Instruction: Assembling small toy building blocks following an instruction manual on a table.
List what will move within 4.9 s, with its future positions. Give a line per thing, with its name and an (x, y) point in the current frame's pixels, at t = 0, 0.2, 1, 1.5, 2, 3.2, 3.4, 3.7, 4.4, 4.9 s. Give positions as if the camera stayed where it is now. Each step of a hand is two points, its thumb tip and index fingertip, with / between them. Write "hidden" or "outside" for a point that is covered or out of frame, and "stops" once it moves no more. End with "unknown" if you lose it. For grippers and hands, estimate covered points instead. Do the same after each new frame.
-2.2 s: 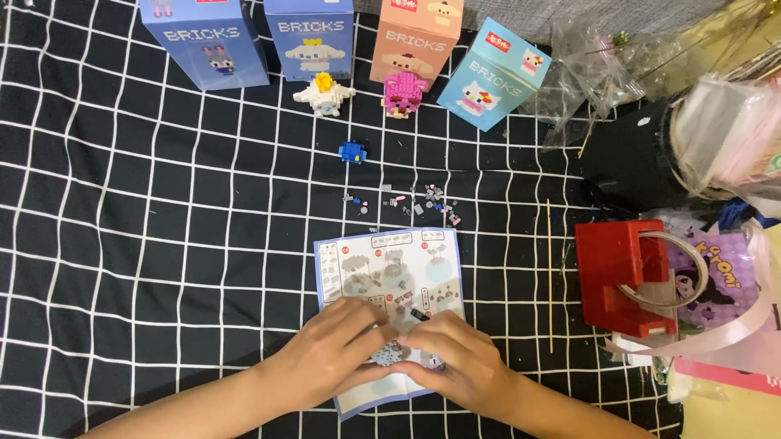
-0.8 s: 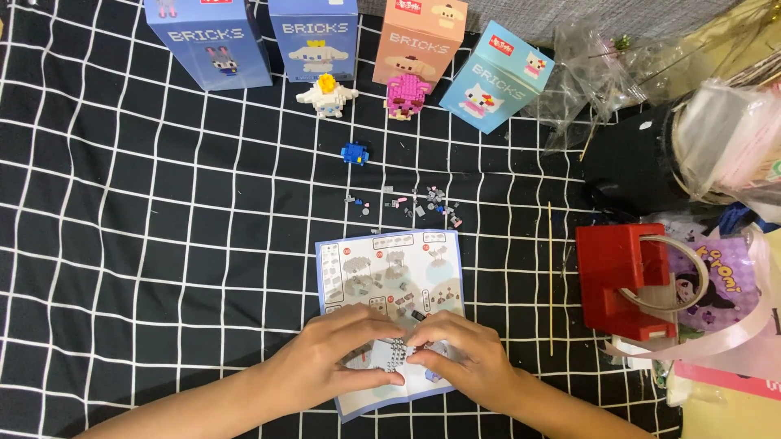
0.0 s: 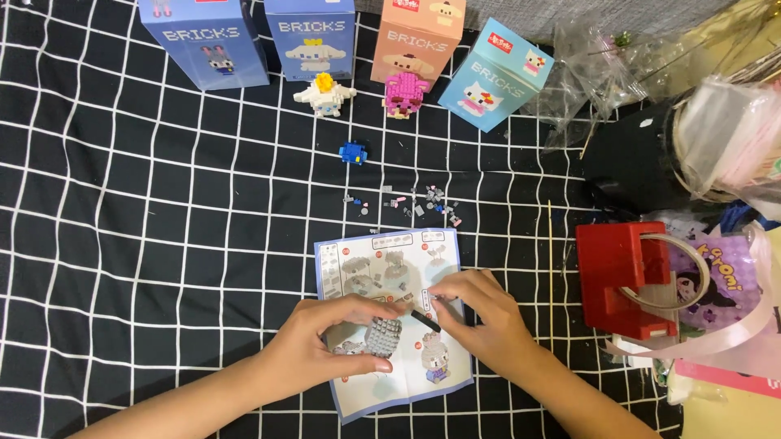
grey brick model: (383, 335) (382, 331) (396, 360) (385, 341) (381, 327) (382, 324) stops
left hand: (387, 373)/(397, 318) (387, 366)/(397, 314) (389, 382)/(395, 341) (385, 358)/(395, 329) (378, 348)/(383, 327) (380, 345)/(384, 322) (379, 344)/(384, 321) (380, 344)/(385, 321) (378, 343)/(383, 318) (342, 288)/(352, 276)
right hand: (433, 305)/(432, 296) (430, 306)/(429, 295) (411, 365)/(403, 358) (400, 352)/(404, 334) (409, 338)/(413, 328) (415, 339)/(412, 332) (414, 339)/(412, 333) (414, 341)/(410, 333) (416, 340)/(412, 333) (424, 319)/(421, 305)

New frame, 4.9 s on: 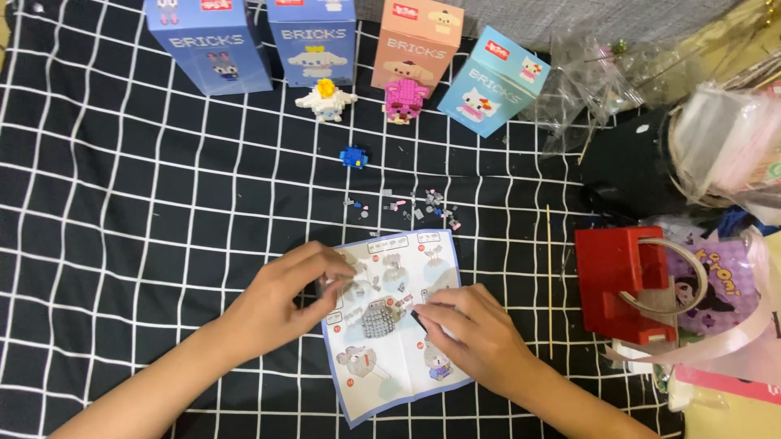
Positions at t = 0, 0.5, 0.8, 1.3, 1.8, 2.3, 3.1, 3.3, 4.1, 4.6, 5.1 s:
grey brick model: (377, 321) (377, 321) (377, 324) (388, 329) (384, 329) (385, 330) (384, 330) (385, 330) (392, 332) stops
left hand: (341, 289)/(352, 277) (351, 303)/(358, 284) (379, 362)/(367, 312) (381, 353)/(395, 304) (393, 353)/(390, 309) (388, 353)/(388, 306) (392, 356)/(376, 269) (393, 354)/(368, 263) (388, 349)/(400, 316) (392, 355)/(393, 316) (379, 349)/(375, 319)
right hand: (423, 321)/(420, 307) (396, 292)/(370, 279) (405, 301)/(403, 298) (405, 347)/(403, 338) (393, 335)/(395, 337) (390, 335)/(399, 342) (399, 321)/(400, 333) (399, 321)/(398, 337) (435, 352)/(425, 319) (436, 346)/(425, 331) (424, 348)/(424, 332)

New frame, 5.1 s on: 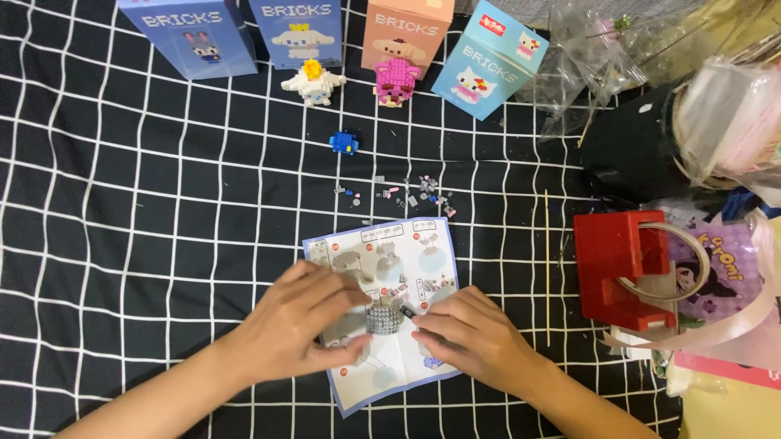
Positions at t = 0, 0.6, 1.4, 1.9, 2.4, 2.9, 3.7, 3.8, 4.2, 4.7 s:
grey brick model: (383, 318) (379, 319) (379, 321) (389, 324) (392, 324) (398, 330) (392, 328) (393, 329) (398, 327) (404, 325)
left hand: (370, 340)/(366, 310) (351, 304)/(349, 269) (362, 297)/(366, 287) (373, 344)/(385, 327) (372, 342)/(374, 339) (360, 324)/(397, 321) (373, 338)/(395, 312) (367, 336)/(399, 309) (343, 331)/(422, 299) (362, 335)/(404, 306)
right hand: (417, 338)/(417, 322) (393, 343)/(390, 317) (396, 338)/(389, 321) (396, 341)/(398, 324) (396, 341)/(397, 321) (422, 336)/(391, 332) (393, 337)/(392, 322) (393, 338)/(394, 322) (404, 332)/(399, 332) (409, 340)/(391, 328)

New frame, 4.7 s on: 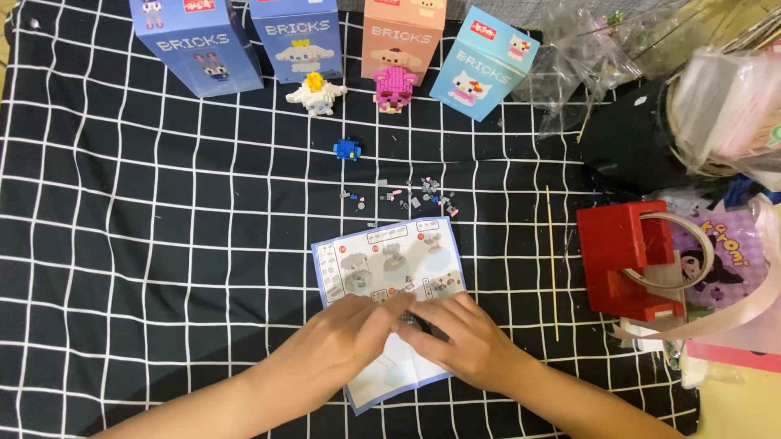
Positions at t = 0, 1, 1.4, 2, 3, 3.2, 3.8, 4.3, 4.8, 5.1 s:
grey brick model: (410, 321) (407, 319) (405, 322) (395, 315) (397, 320) stops
left hand: (370, 332)/(410, 303) (391, 333)/(386, 330) (391, 331)/(388, 332) (350, 296)/(356, 266) (386, 327)/(390, 323) (386, 330)/(394, 322) (382, 330)/(396, 321) (384, 342)/(389, 315) (387, 337)/(393, 324) (387, 339)/(397, 325)

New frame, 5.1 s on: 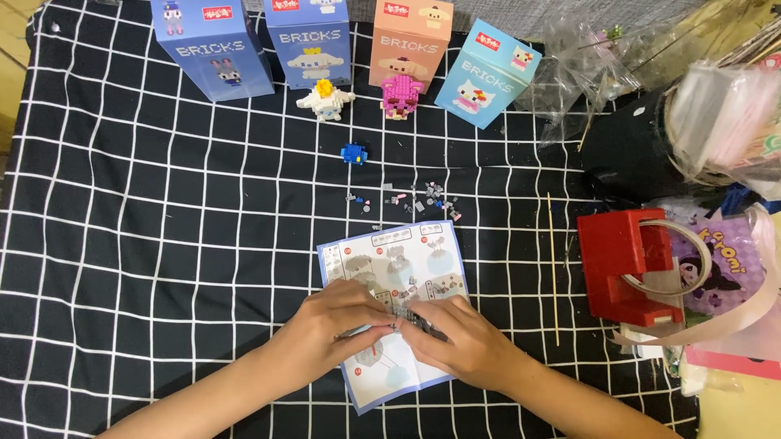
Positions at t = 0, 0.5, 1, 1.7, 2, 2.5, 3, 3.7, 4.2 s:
left hand: (390, 338)/(400, 324) (387, 336)/(397, 322) (386, 334)/(394, 322) (383, 331)/(394, 321) (382, 333)/(394, 320) (394, 345)/(396, 322) (394, 346)/(398, 317) (375, 355)/(359, 255) (365, 337)/(366, 261)
right hand: (409, 338)/(403, 325) (409, 338)/(401, 325) (408, 333)/(402, 322) (408, 336)/(403, 324) (407, 337)/(401, 325) (406, 339)/(405, 313) (425, 318)/(426, 290) (445, 253)/(427, 239) (427, 283)/(406, 272)

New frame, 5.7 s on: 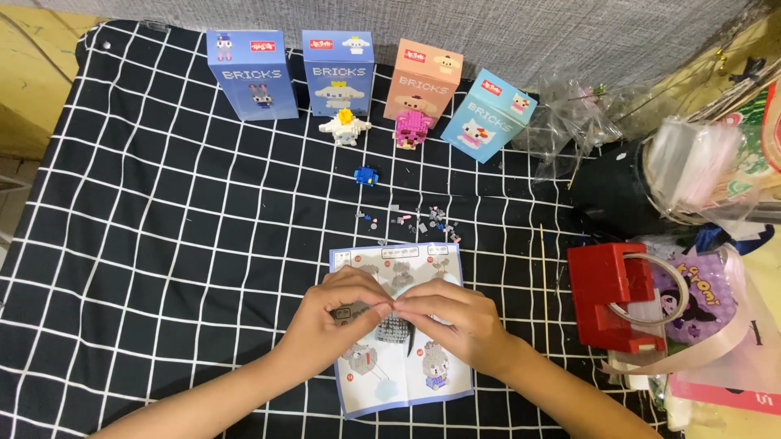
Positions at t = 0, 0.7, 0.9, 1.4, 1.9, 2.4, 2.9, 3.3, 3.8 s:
left hand: (390, 311)/(396, 311) (392, 350)/(389, 315) (393, 350)/(387, 314) (393, 350)/(388, 314) (395, 341)/(387, 320) (392, 340)/(390, 322) (394, 343)/(389, 314) (392, 342)/(389, 312) (391, 349)/(390, 323)
right hand: (401, 320)/(395, 307) (404, 332)/(392, 322) (402, 333)/(391, 325) (396, 333)/(389, 325) (398, 338)/(394, 323) (394, 337)/(394, 327) (389, 329)/(397, 313) (399, 327)/(396, 309) (406, 342)/(401, 304)

